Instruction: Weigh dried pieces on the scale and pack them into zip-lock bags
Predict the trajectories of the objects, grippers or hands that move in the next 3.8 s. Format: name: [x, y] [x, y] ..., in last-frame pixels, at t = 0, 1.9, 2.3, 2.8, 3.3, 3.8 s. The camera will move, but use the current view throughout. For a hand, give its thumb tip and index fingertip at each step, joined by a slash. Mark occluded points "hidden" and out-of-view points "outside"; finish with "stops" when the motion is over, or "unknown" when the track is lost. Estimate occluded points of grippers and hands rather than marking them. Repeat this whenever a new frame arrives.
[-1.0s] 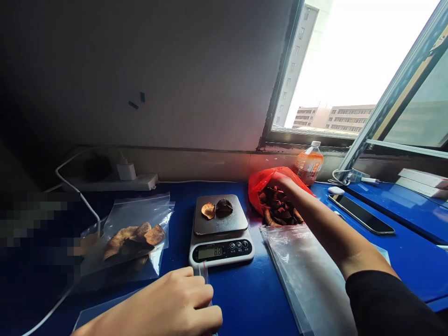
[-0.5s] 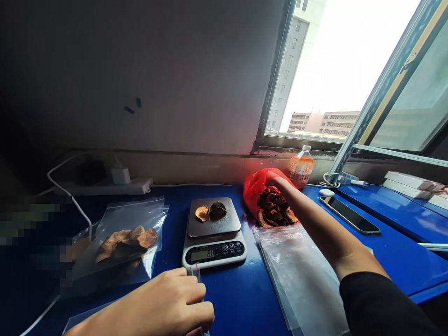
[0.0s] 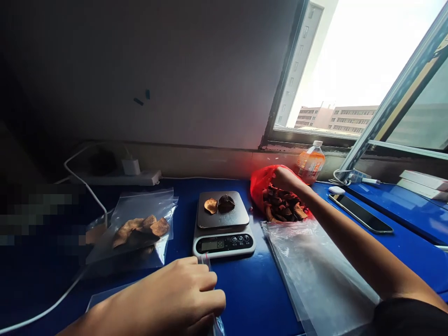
empty clear zip-lock bag: [214, 322] hidden outside outside outside outside
right hand: [268, 174]/[269, 175] [246, 277]/[239, 279] outside outside [238, 303]/[239, 298] [233, 214]/[238, 215]

